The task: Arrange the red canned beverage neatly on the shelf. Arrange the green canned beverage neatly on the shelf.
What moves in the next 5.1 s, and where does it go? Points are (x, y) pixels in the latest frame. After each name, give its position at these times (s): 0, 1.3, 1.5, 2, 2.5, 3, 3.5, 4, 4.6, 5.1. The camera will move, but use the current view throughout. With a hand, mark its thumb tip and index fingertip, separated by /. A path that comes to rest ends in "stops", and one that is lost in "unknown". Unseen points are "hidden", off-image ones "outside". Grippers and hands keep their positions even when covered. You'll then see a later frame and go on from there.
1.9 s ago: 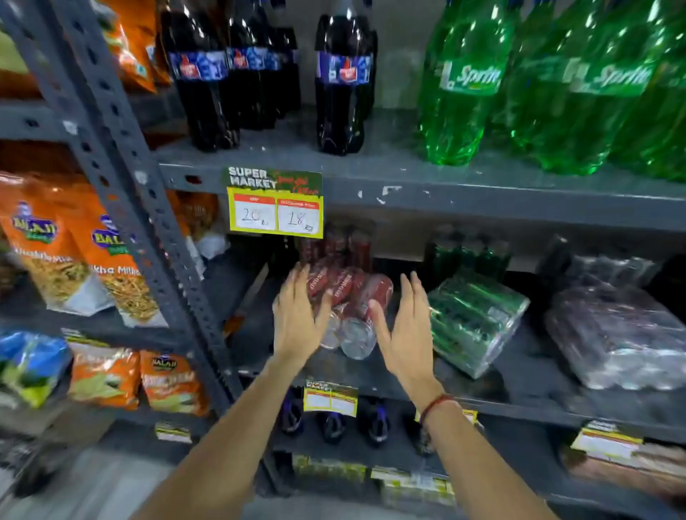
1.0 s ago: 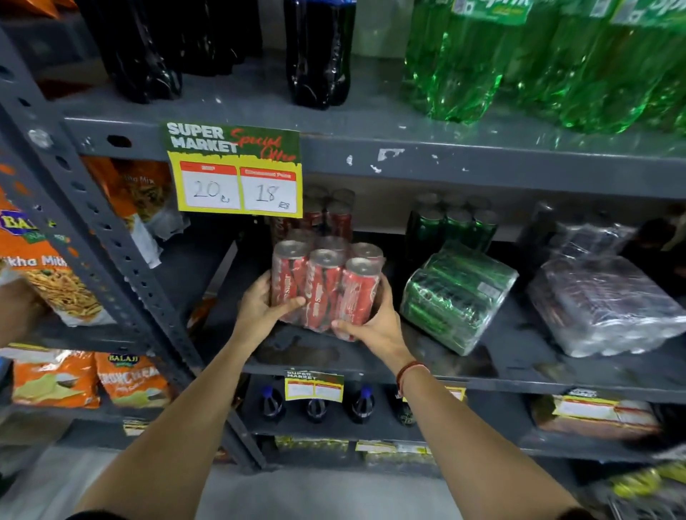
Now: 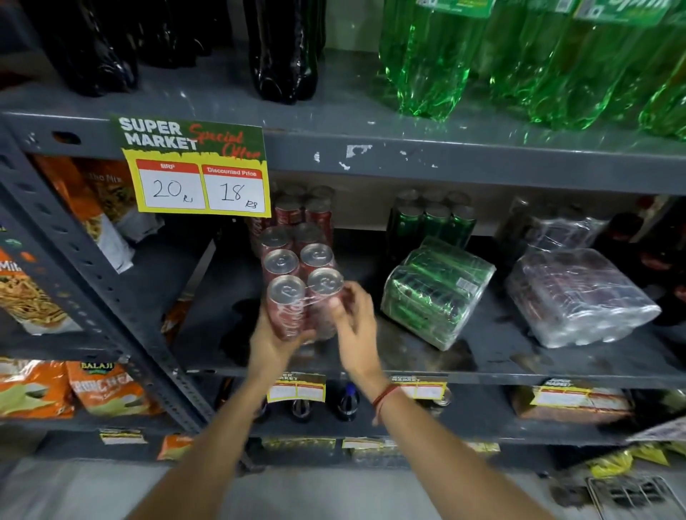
red Coca-Cola can six-pack: (299, 283) (283, 281) stops
green can six-pack: (437, 293) (437, 293) (437, 293) (434, 291) (449, 282) (450, 284) (461, 285) (460, 289) (455, 285) (467, 284)
left hand: (327, 336)/(285, 296) (260, 322)/(247, 298) (258, 326)/(253, 327) (439, 279)/(416, 293) (448, 281)/(420, 268) (430, 312)/(405, 268) (493, 311)/(449, 298) (412, 268)/(433, 280) (466, 300)/(421, 289) (432, 270)/(407, 267)
right hand: (329, 298)/(337, 285) (317, 302)/(335, 262) (370, 274)/(385, 248) (453, 253)/(472, 243) (486, 277)/(488, 282) (478, 331)/(492, 314) (523, 242)/(493, 247) (497, 325)/(487, 305) (504, 260)/(502, 253) (519, 283)/(543, 259)

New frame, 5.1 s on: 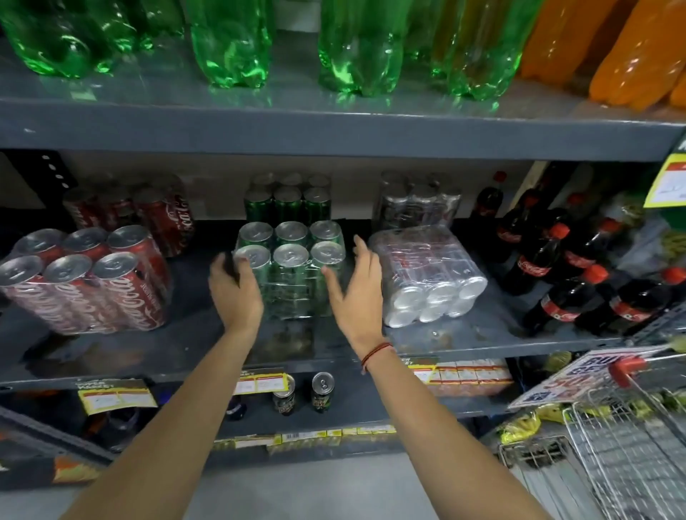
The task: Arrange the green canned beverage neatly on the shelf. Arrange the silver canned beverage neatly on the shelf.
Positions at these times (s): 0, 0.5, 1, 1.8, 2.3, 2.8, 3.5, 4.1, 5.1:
silver Diet Coke can six-pack: (427, 274) (421, 275) (434, 267) (439, 267) (454, 270) (443, 269) (445, 264) (444, 272) (454, 297)
left hand: (241, 257)/(229, 255) (415, 250)/(366, 259) (429, 270)/(408, 254) (456, 308)/(420, 287) (433, 248)/(435, 264) (427, 308)/(401, 293) (435, 305)/(402, 268) (423, 315)/(399, 284) (421, 348)/(398, 307)
right hand: (328, 264)/(358, 237) (432, 240)/(456, 256) (461, 265)/(467, 262) (501, 220)/(466, 232) (501, 289)/(495, 281) (510, 248)/(500, 248) (472, 280)/(495, 266) (458, 323)/(478, 291) (465, 347)/(490, 317)

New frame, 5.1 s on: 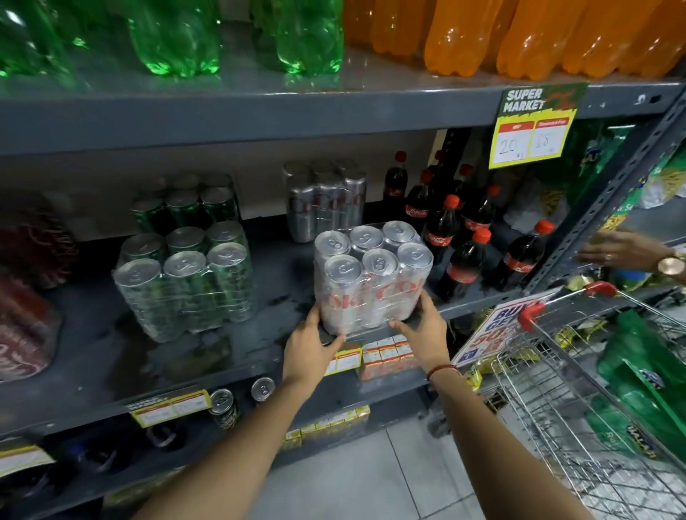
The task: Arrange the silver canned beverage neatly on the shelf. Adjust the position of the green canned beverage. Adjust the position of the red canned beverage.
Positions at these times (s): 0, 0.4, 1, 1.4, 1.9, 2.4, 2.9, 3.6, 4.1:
red Coca-Cola can six-pack: (24, 327) (24, 327) (24, 327) (24, 327) (24, 327) (24, 327) (50, 313) (59, 339) (59, 341)
green can six-pack: (185, 281) (185, 281) (199, 286) (196, 313) (197, 318) (177, 320) stops
left hand: (345, 334)/(319, 298) (200, 327)/(190, 323) (173, 348)/(147, 312) (162, 382)/(140, 340) (164, 390)/(135, 347) (11, 383)/outside outside outside outside
right hand: (387, 324)/(407, 292) (285, 321)/(301, 313) (234, 331)/(257, 290) (238, 360)/(262, 313) (238, 365)/(264, 319) (175, 363)/(198, 344) outside/(35, 337) outside/(38, 371) outside/(38, 377)

